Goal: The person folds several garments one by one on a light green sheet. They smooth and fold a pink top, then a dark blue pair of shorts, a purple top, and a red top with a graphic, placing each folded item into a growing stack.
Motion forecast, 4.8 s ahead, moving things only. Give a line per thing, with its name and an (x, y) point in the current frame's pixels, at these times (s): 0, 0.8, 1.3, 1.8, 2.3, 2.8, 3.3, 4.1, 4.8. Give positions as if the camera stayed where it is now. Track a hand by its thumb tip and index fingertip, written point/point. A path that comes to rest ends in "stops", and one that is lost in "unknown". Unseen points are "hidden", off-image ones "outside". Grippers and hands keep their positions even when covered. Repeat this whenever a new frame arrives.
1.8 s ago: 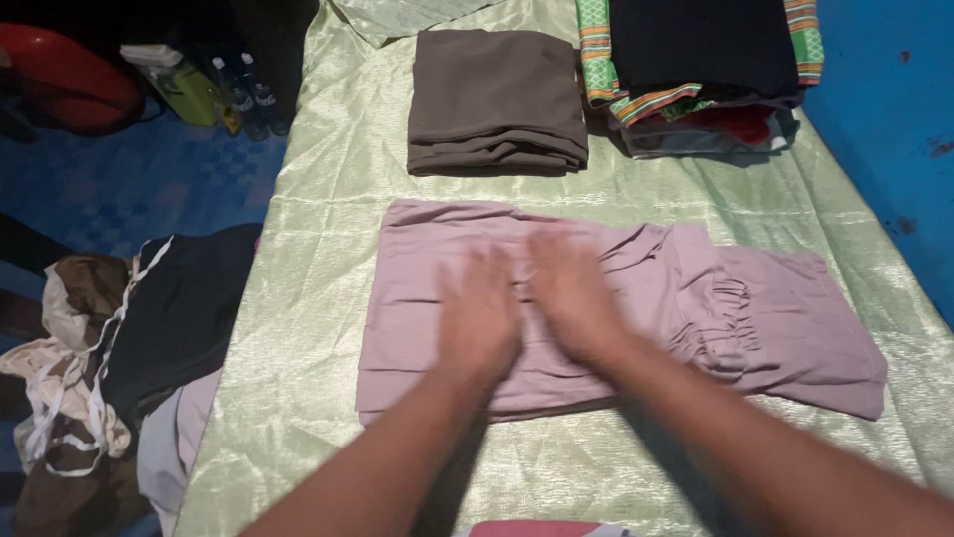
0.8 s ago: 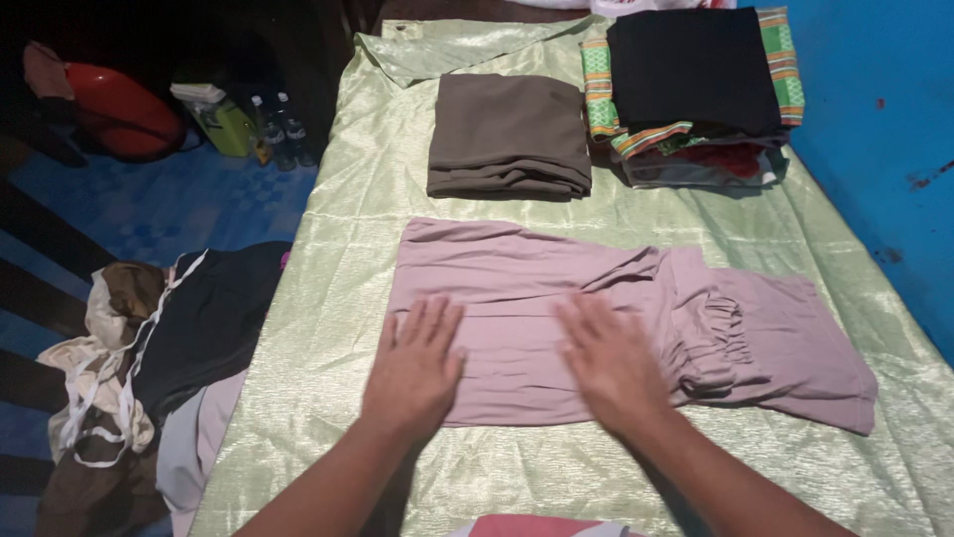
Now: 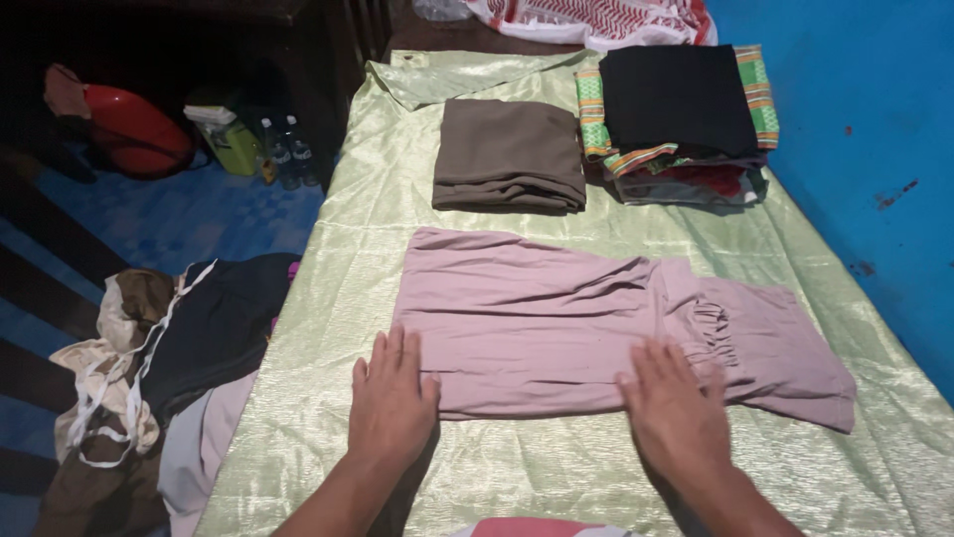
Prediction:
pink top: (619, 331) (612, 334) (571, 331) (501, 343) (494, 351) (493, 347) (527, 330) (648, 353) (631, 357)
left hand: (430, 377)/(408, 334) (393, 357)/(375, 317) (354, 321)/(363, 322) (283, 340)/(282, 342) (278, 333)/(279, 335) (280, 340)/(281, 339) (467, 232)/(484, 214) (621, 393)/(614, 346) (534, 387)/(526, 340)
right hand: (617, 376)/(633, 337) (639, 313)/(633, 326) (675, 276)/(671, 279) (798, 307)/(808, 308) (750, 306)/(745, 309) (662, 283)/(659, 287) (576, 253)/(549, 262) (748, 306)/(745, 287) (630, 340)/(627, 301)

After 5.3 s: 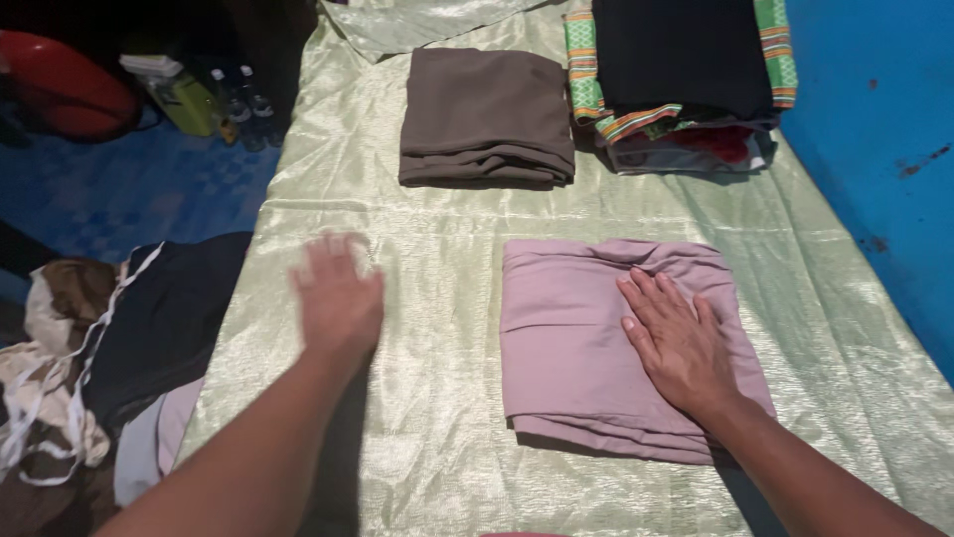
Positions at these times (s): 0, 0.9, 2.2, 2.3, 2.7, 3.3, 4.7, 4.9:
pink top: (626, 346) (626, 346) (559, 341) (559, 342) stops
left hand: (380, 270)/(341, 233) (310, 290)/(313, 275) (452, 297)/(448, 312) (452, 297)/(450, 313) (453, 306)/(450, 320) stops
right hand: (627, 325)/(625, 280) (676, 319)/(699, 276) (509, 303)/(504, 288) (503, 302)/(502, 291) (504, 295)/(508, 298) (636, 313)/(640, 310) (854, 292)/(848, 291) (732, 291)/(730, 287)

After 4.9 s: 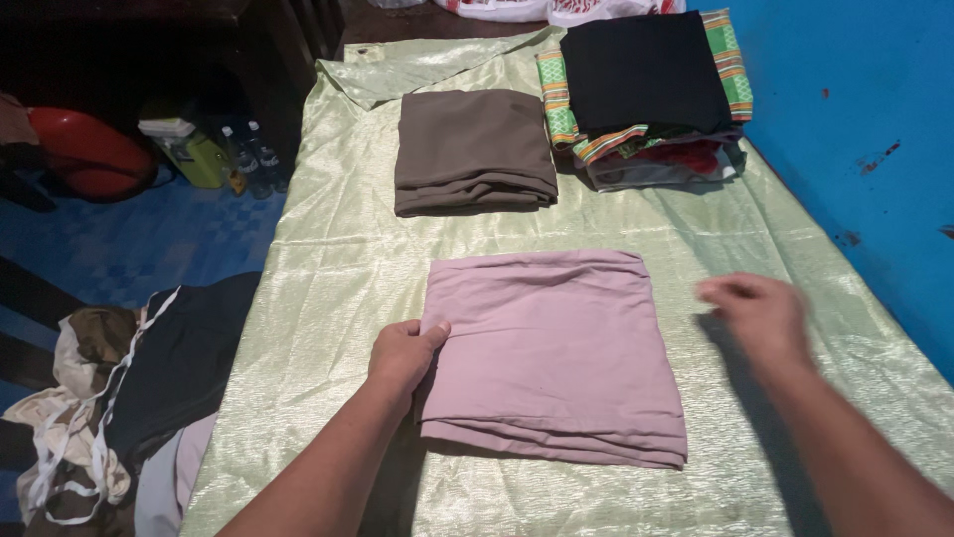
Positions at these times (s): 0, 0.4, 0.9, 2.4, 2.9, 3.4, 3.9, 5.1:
pink top: (549, 355) (518, 349) (281, 173) (366, 107) (361, 166) stops
folded brown garment: (474, 152) (474, 152) (458, 132) (515, 155) (493, 141) (494, 141) (510, 152) (510, 152)
left hand: (446, 326)/(445, 336) (425, 306)/(428, 308) (205, 106)/(206, 107) (288, 60)/(285, 67) (406, 160)/(389, 128) (460, 181)/(454, 153) (475, 280)/(464, 242) (358, 435)/(347, 387)
right hand: (706, 293)/(705, 289) (584, 257)/(581, 267) (519, 174)/(534, 156) (566, 161)/(573, 171) (538, 164)/(556, 128) (511, 176)/(514, 149) (554, 234)/(568, 201) (524, 414)/(516, 366)

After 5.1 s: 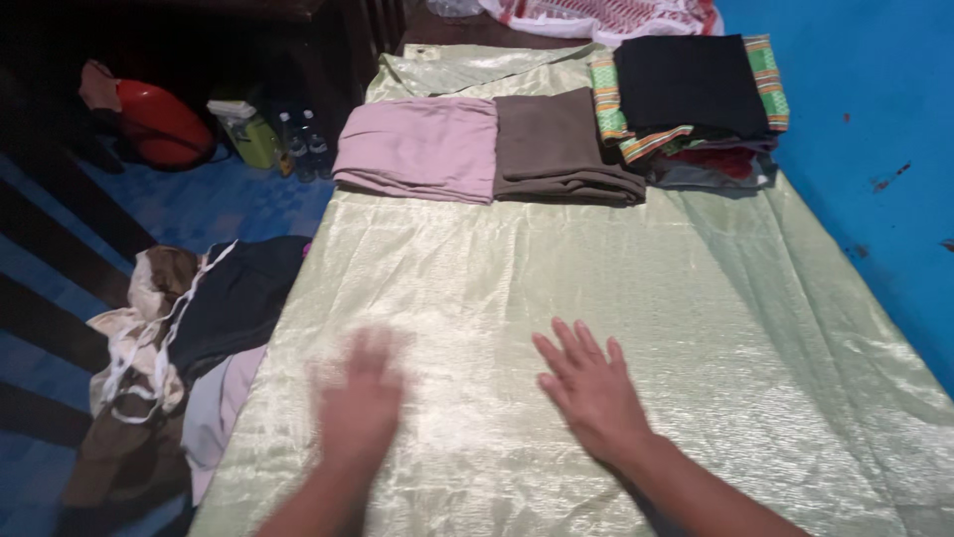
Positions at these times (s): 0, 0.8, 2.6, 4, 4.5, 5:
dark blue shorts with yellow piping: (236, 301) (236, 301) (236, 301) (259, 272) (224, 249) (276, 264)
left hand: (399, 375)/(394, 331) (467, 341)/(468, 296) (407, 324)/(396, 286) (222, 328)/(223, 294) (160, 228)/(159, 217) (243, 218)/(247, 191)
right hand: (552, 378)/(549, 336) (520, 309)/(514, 274) (823, 375)/(843, 375) (290, 303)/(281, 278) (284, 296)/(273, 274) (294, 233)/(277, 218)

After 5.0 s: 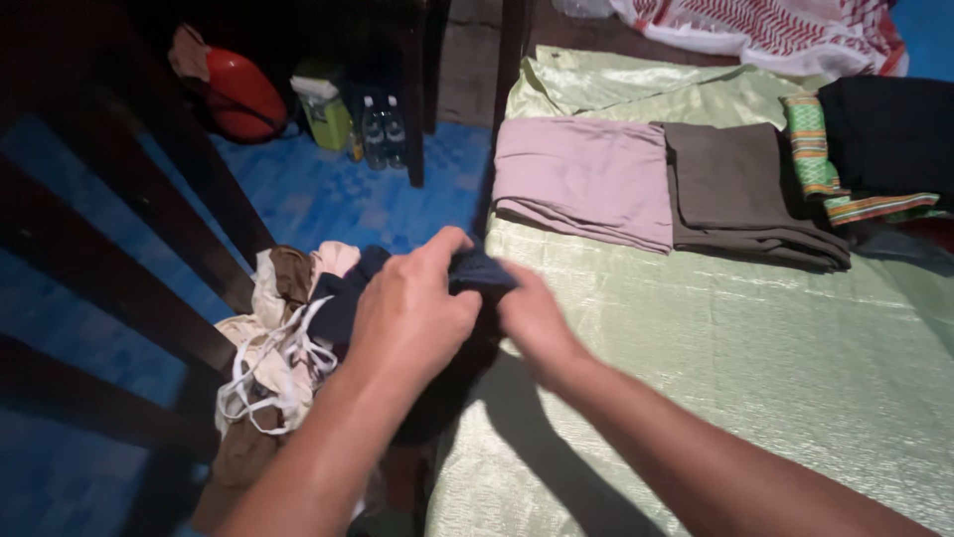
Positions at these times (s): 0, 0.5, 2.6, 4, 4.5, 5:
dark blue shorts with yellow piping: (440, 321) (679, 317) (945, 478) (847, 344) (852, 392) outside
left hand: (465, 293)/(463, 258) (504, 297)/(534, 257) outside (645, 281)/(700, 274) (749, 353)/(745, 315) (781, 295)/(791, 307)
right hand: (485, 298)/(460, 275) (835, 237)/(842, 191) (810, 346)/(788, 310) outside outside outside

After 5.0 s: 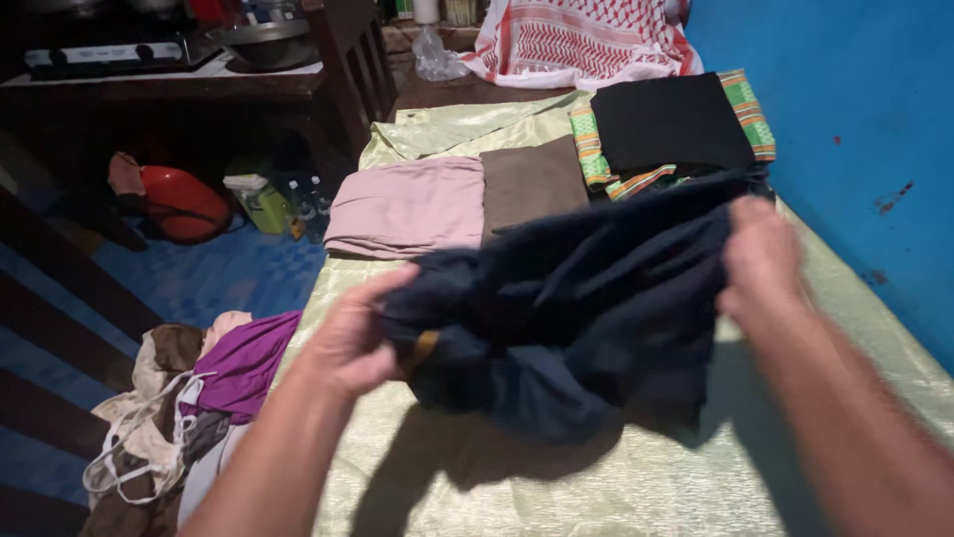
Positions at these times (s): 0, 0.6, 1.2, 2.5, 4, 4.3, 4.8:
dark blue shorts with yellow piping: (574, 321) (651, 364) (573, 304) (571, 258) (577, 123) (584, 229) (684, 177)
left hand: (417, 267)/(446, 277) (744, 300)/(722, 298) (376, 247)/(401, 253) (491, 136)/(493, 99) outside outside outside
right hand: (732, 206)/(715, 211) (582, 304)/(567, 318) (855, 174)/(822, 180) (751, 125)/(765, 82) outside outside (578, 281)/(566, 258)

